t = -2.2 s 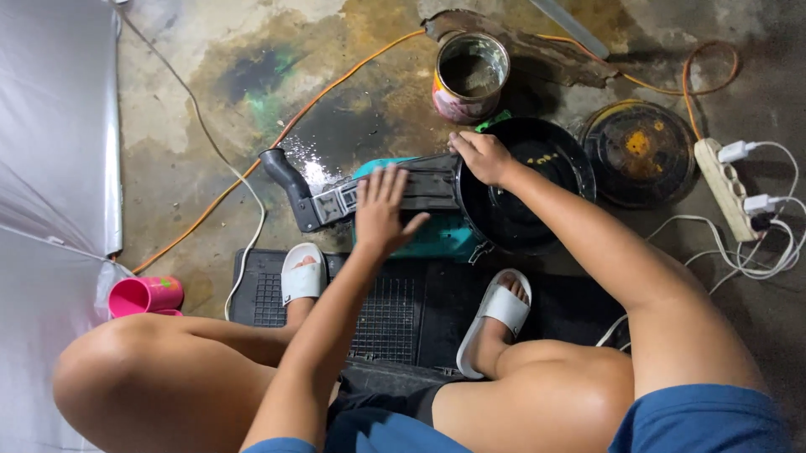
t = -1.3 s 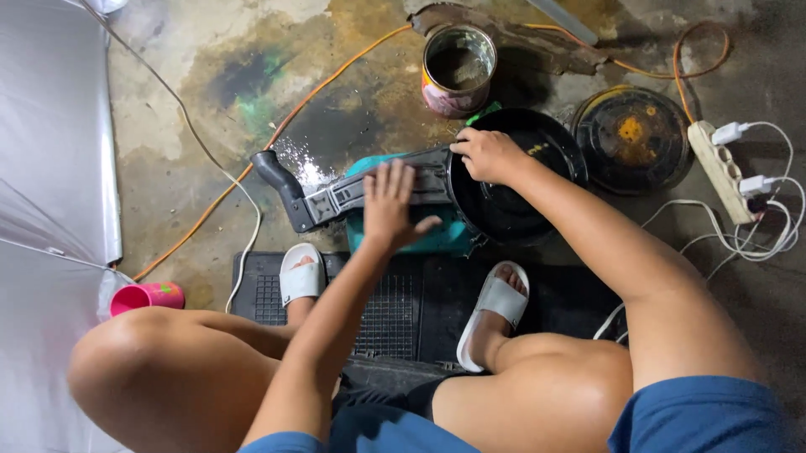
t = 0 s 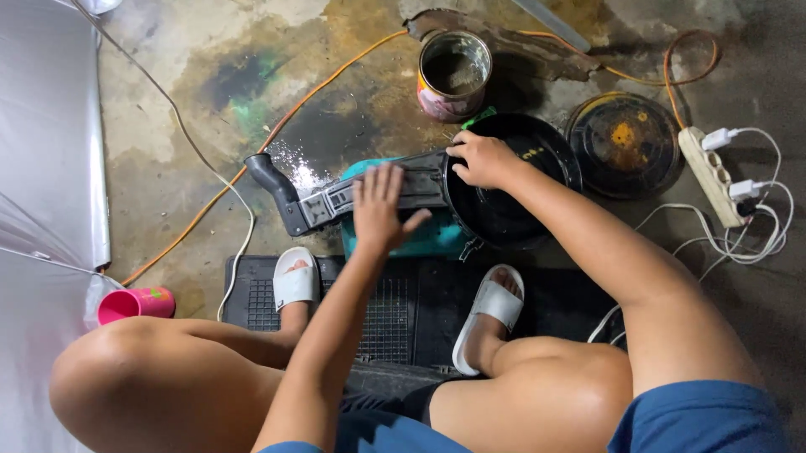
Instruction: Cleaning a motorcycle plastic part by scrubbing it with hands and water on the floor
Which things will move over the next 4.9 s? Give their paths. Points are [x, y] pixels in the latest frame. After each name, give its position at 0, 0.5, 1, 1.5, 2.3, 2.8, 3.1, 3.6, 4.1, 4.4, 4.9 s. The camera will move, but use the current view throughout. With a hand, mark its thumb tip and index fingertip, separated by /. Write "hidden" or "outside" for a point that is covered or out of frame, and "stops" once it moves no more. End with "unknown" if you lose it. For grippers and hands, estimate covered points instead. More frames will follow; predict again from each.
left hand: [429, 216]/[399, 167] [427, 219]/[395, 165] [456, 259]/[441, 196] [444, 251]/[438, 194] [455, 246]/[440, 187] [433, 246]/[429, 185] [447, 235]/[432, 182] [460, 224]/[437, 181] [455, 223]/[437, 175] [463, 223]/[438, 176] [462, 214]/[439, 169]

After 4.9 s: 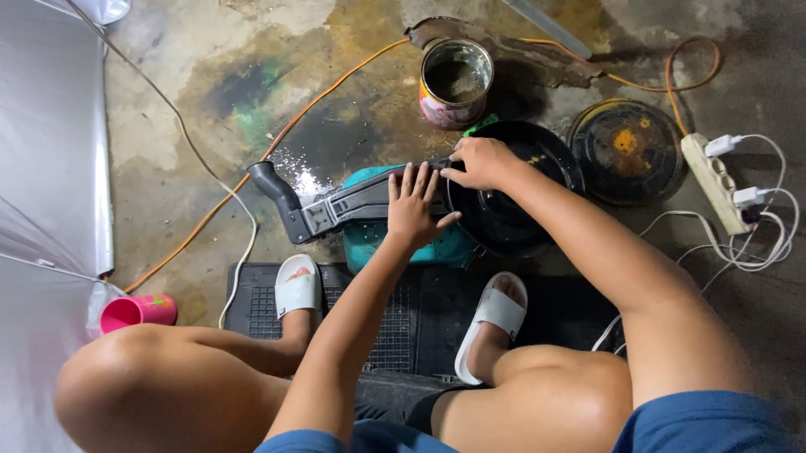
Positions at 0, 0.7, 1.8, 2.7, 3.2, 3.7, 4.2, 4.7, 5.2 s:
left hand: [460, 217]/[436, 171] [424, 225]/[409, 174] [464, 222]/[436, 167] [423, 208]/[427, 171] [441, 242]/[441, 181] [457, 238]/[442, 185] [457, 241]/[441, 189] [437, 235]/[419, 183] [454, 246]/[444, 190]
right hand: [444, 172]/[451, 160] [444, 170]/[448, 156] [436, 157]/[448, 154] [443, 161]/[451, 149] [441, 167]/[452, 153] [443, 165]/[453, 156] [448, 166]/[457, 158] [445, 167]/[452, 154] [442, 168]/[455, 155]

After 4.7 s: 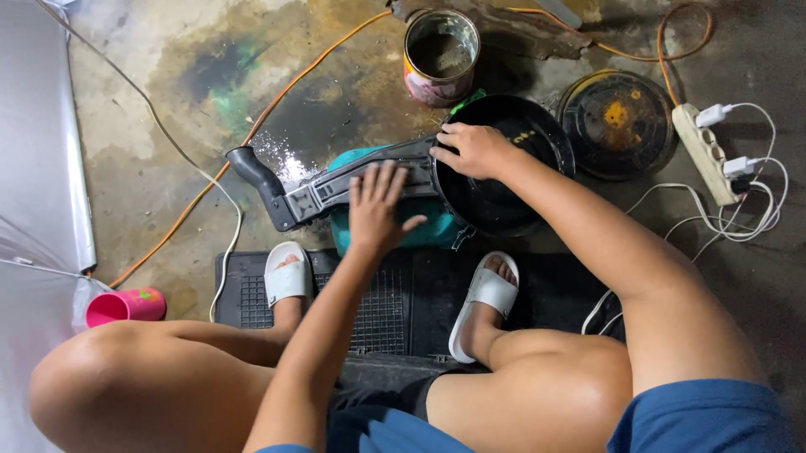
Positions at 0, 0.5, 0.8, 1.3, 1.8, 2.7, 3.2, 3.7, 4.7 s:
left hand: [424, 222]/[404, 168] [442, 232]/[430, 175] [405, 217]/[381, 162] [446, 230]/[432, 172] [439, 222]/[414, 169] [444, 231]/[433, 178] [384, 203]/[387, 162] [372, 199]/[362, 160] [343, 169]/[350, 169]
right hand: [430, 151]/[437, 137] [427, 152]/[440, 138] [429, 150]/[439, 138] [429, 151]/[441, 137] [428, 150]/[440, 137] [417, 175]/[425, 146] [378, 197]/[403, 167] [382, 193]/[399, 171] [366, 183]/[388, 153]

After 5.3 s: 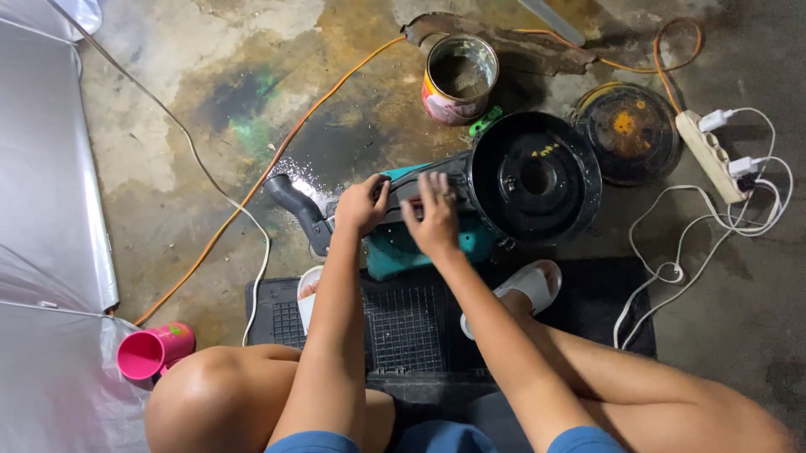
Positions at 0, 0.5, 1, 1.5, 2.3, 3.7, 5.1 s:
small piece of sandpaper: [417, 206] [408, 211] [393, 222] [409, 205] [396, 222] [397, 212] [403, 205]
right hand: [402, 203]/[419, 174] [392, 210]/[407, 180] [380, 224]/[388, 192] [392, 210]/[411, 176] [382, 228]/[394, 193] [383, 217]/[398, 181] [386, 212]/[406, 178]

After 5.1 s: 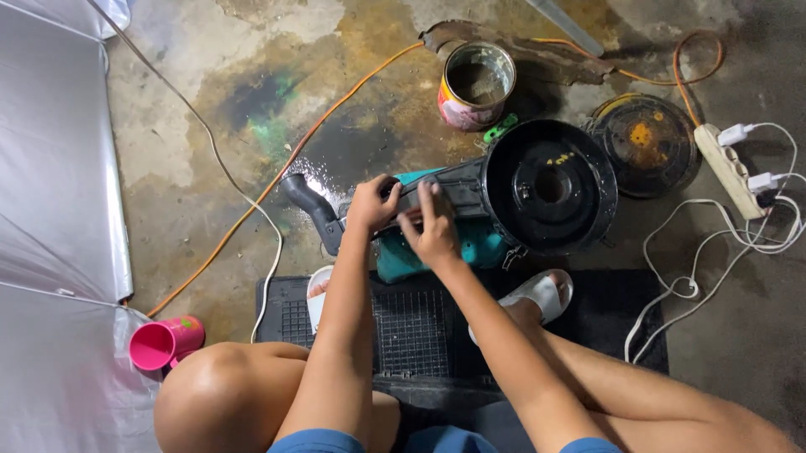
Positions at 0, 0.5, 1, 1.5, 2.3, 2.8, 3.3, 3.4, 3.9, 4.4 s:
small piece of sandpaper: [414, 211] [397, 228] [422, 206] [400, 227] [415, 213] [425, 205] [406, 220] [424, 207] [402, 223] [412, 214]
right hand: [397, 217]/[419, 184] [384, 234]/[398, 198] [408, 213]/[430, 180] [387, 232]/[400, 198] [398, 216]/[416, 185] [411, 206]/[433, 174] [398, 226]/[406, 194] [412, 209]/[429, 178] [396, 230]/[401, 195] [399, 221]/[423, 190]

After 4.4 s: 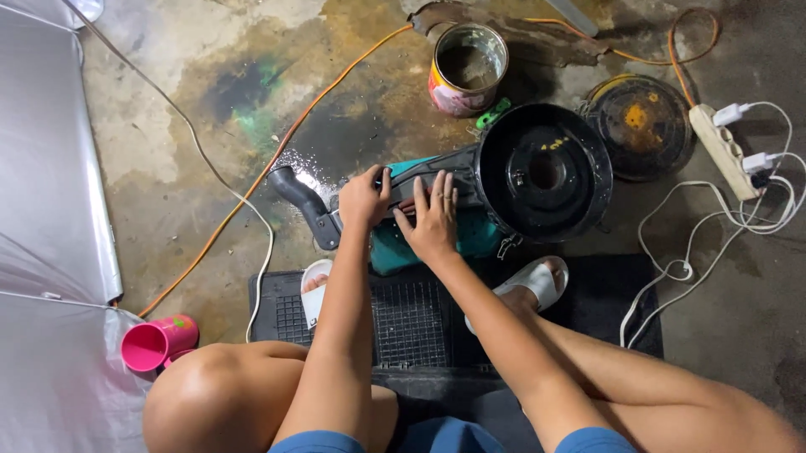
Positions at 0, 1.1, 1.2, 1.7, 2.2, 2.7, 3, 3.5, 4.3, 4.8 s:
right hand: [394, 210]/[417, 178] [406, 195]/[426, 166] [389, 209]/[400, 177] [391, 206]/[401, 177] [405, 194]/[416, 169] [406, 191]/[420, 165] [397, 199]/[408, 171] [404, 193]/[416, 166] [405, 192]/[416, 165] [420, 181]/[439, 155]

